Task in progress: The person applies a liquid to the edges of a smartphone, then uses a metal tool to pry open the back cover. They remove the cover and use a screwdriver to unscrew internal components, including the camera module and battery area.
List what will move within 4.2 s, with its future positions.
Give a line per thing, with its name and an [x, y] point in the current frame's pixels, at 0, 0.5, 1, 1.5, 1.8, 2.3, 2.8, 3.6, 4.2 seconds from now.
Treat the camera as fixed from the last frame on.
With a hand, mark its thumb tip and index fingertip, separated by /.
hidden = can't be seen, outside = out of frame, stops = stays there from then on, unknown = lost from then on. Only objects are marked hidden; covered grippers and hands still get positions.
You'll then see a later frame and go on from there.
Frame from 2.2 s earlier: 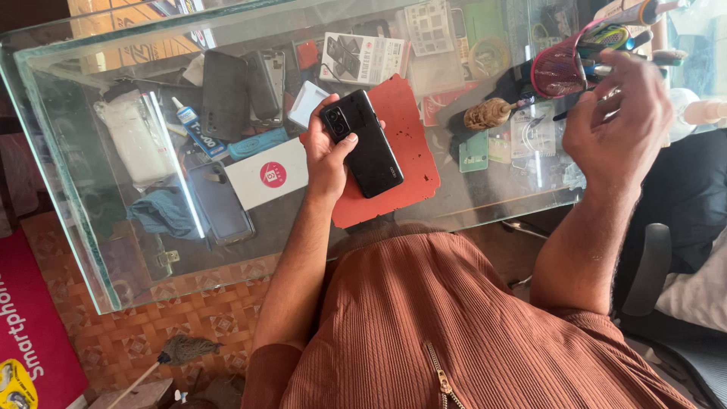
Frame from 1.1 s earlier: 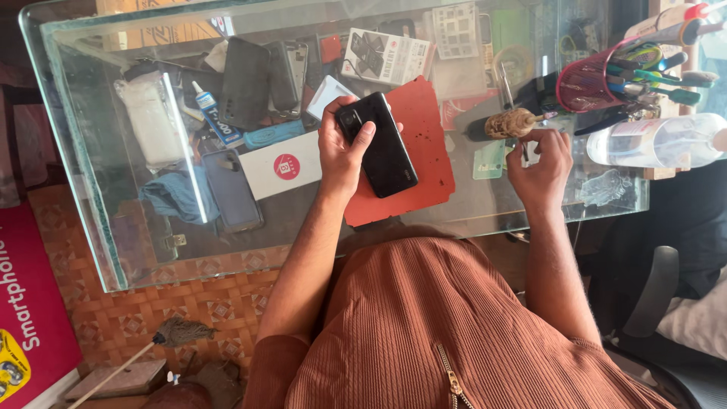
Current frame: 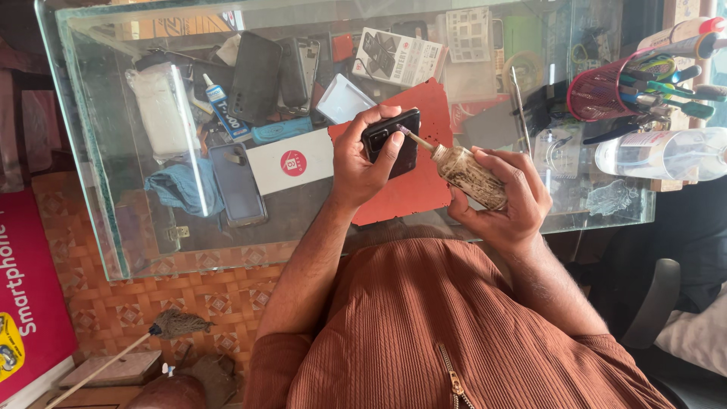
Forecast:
black smartphone: [392, 142] [394, 143] [391, 143] [380, 139] [376, 137] stops
stained squeeze bottle with nozzle: [469, 176] [471, 176] [487, 173] [469, 183] [468, 186] [465, 184] [469, 195] [487, 184] [472, 152]
left hand: [398, 136]/[395, 111] [399, 137]/[397, 113] [400, 134]/[396, 113] [378, 118]/[372, 103] [365, 112]/[362, 98] [369, 113]/[363, 101] [361, 109]/[356, 96] [361, 125]/[353, 112] [351, 161]/[344, 142]
right hand: [450, 183]/[484, 152] [455, 182]/[487, 151] [469, 178]/[501, 150] [457, 190]/[477, 163] [456, 192]/[475, 165] [453, 193]/[473, 166] [459, 201]/[476, 176] [474, 191]/[498, 165] [462, 157]/[482, 133]

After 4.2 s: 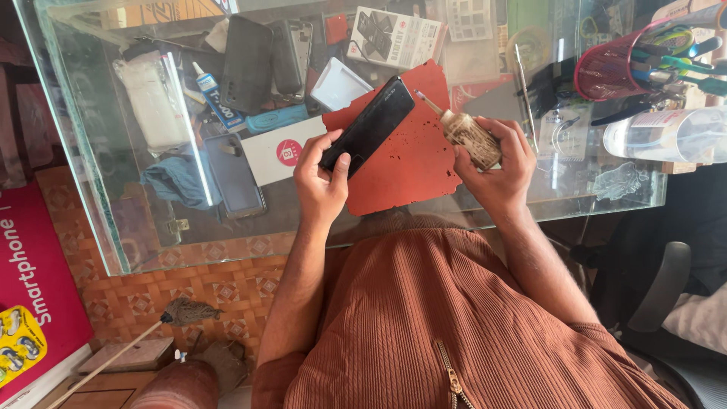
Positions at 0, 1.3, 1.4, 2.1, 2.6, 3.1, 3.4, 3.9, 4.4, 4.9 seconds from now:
black smartphone: [368, 127] [369, 126] [371, 127] [390, 114] [391, 115] [391, 115] [392, 117] [392, 116] [384, 110] [381, 110]
stained squeeze bottle with nozzle: [470, 140] [467, 151] [468, 151] [494, 155] [494, 152] [490, 160] [495, 155] [489, 165] [477, 173] [474, 173]
left hand: [346, 153]/[338, 133] [348, 146]/[341, 131] [358, 139]/[347, 118] [377, 127]/[374, 110] [379, 127]/[374, 112] [379, 125]/[374, 110] [380, 126]/[376, 109] [380, 125]/[376, 109] [372, 119]/[369, 104] [372, 119]/[369, 104]
right hand: [461, 146]/[481, 119] [455, 159]/[474, 134] [457, 158]/[476, 135] [475, 159]/[508, 133] [476, 154]/[506, 127] [471, 161]/[502, 137] [475, 158]/[508, 133] [469, 168]/[499, 143] [461, 177]/[485, 152] [458, 178]/[481, 152]

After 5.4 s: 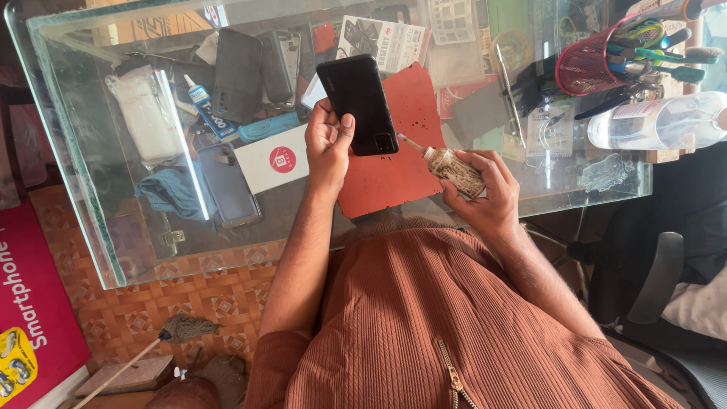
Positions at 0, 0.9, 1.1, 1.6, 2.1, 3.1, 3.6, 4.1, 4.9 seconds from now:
black smartphone: [359, 106] [354, 100] [354, 102] [351, 115] [354, 124] [384, 135] [387, 135] [388, 134] [372, 130]
stained squeeze bottle with nozzle: [456, 173] [450, 184] [489, 167] [561, 92] stops
thin metal pry tool: [511, 97] [511, 97] [511, 97] [511, 97] [511, 97] [517, 172] [508, 157] [494, 166] [476, 91]
left hand: [352, 117]/[346, 102] [347, 112]/[342, 98] [346, 113]/[339, 96] [384, 129]/[336, 92] [387, 127]/[348, 105] [416, 138]/[367, 109] [418, 139]/[371, 111] [417, 136]/[373, 115] [402, 131]/[373, 105]
right hand: [445, 181]/[462, 154] [440, 194]/[456, 165] [479, 171]/[502, 146] [535, 101]/[581, 80] [518, 128]/[525, 132] [451, 146]/[460, 145] [449, 143]/[463, 141] [443, 135]/[454, 145] [411, 111]/[424, 105]

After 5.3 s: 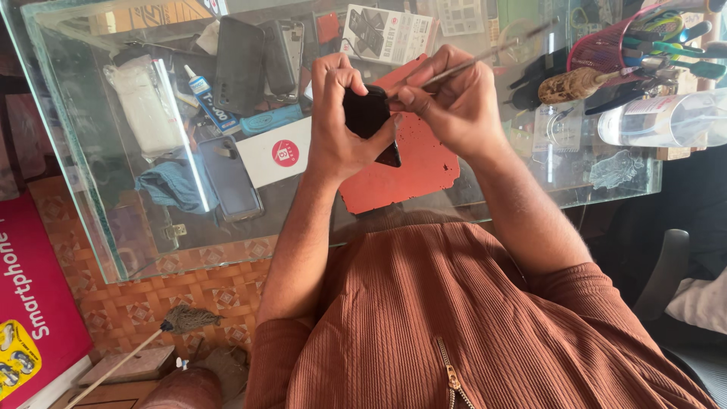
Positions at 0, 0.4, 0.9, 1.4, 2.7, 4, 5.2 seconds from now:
black smartphone: [369, 120] [364, 120] [362, 121] [362, 120] [360, 123] [355, 121] [352, 117]
thin metal pry tool: [475, 60] [462, 60] [456, 64] [441, 80] [445, 81] [447, 120] [458, 143]
left hand: [395, 116]/[359, 92] [388, 115]/[352, 94] [389, 112]/[348, 94] [384, 117]/[346, 92] [372, 100]/[343, 92] [361, 103]/[333, 87] [349, 100]/[324, 84]
right hand: [403, 92]/[415, 87] [399, 91]/[411, 88] [398, 96]/[405, 93] [392, 103]/[403, 98] [396, 106]/[402, 107] [397, 134]/[408, 130] [403, 147]/[414, 144]

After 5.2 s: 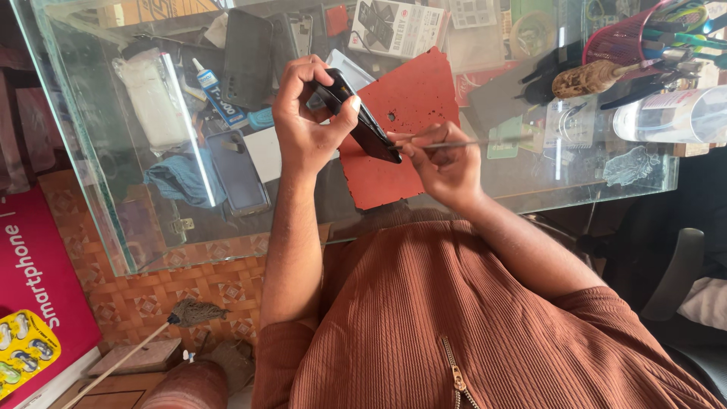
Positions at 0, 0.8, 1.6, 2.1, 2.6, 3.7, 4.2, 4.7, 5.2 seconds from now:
black smartphone: [358, 117] [355, 118] [363, 117] [365, 117] [380, 130] [440, 164] [437, 166] [423, 171] [386, 150]
thin metal pry tool: [466, 143] [452, 160] [466, 108] [470, 127] [472, 182] [511, 106] [509, 85] [550, 145] [530, 186]
left hand: [355, 99]/[329, 83] [356, 102]/[329, 86] [366, 104]/[344, 85] [368, 100]/[346, 84] [386, 127]/[367, 111] [443, 192]/[430, 124] [444, 211]/[407, 128] [397, 154]/[451, 177] [405, 143]/[397, 150]
right hand: [409, 147]/[421, 144] [404, 148]/[411, 147] [407, 135]/[417, 132] [410, 141]/[419, 134] [422, 170]/[428, 170] [456, 128]/[469, 124] [470, 123]/[481, 101] [478, 156]/[486, 152] [454, 174]/[469, 174]

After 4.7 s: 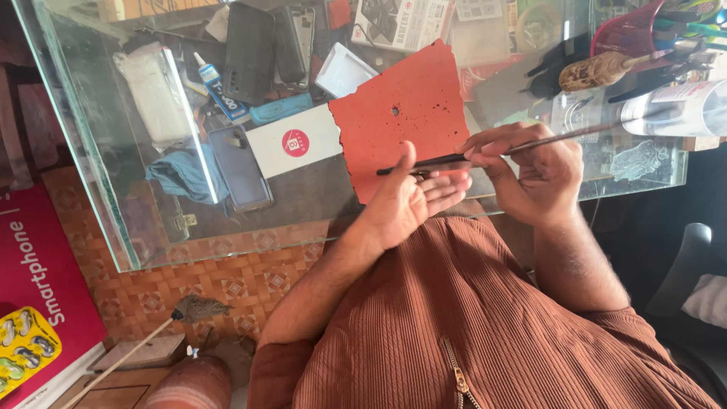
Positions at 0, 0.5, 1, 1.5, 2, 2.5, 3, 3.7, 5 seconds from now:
black smartphone: [425, 166] [388, 144] [389, 142] [383, 134] [392, 115] [394, 106] [401, 98] [388, 110] [370, 131]
thin metal pry tool: [557, 139] [535, 181] [527, 149] [522, 160] [522, 130] [494, 118] [497, 109] [539, 158] [527, 210]
left hand: [398, 149]/[454, 172] [406, 137]/[398, 144] [414, 140]/[402, 149] [401, 133]/[379, 125] [432, 171]/[384, 114] [421, 141]/[367, 95] [440, 148]/[373, 91] [443, 172]/[379, 98] [414, 144]/[366, 115]
right hand: [481, 150]/[491, 145] [458, 169]/[473, 169] [444, 177]/[461, 172] [448, 167]/[462, 162] [454, 148]/[465, 144] [475, 116]/[468, 118] [486, 116]/[482, 116] [459, 162]/[468, 158] [458, 159]/[476, 169]

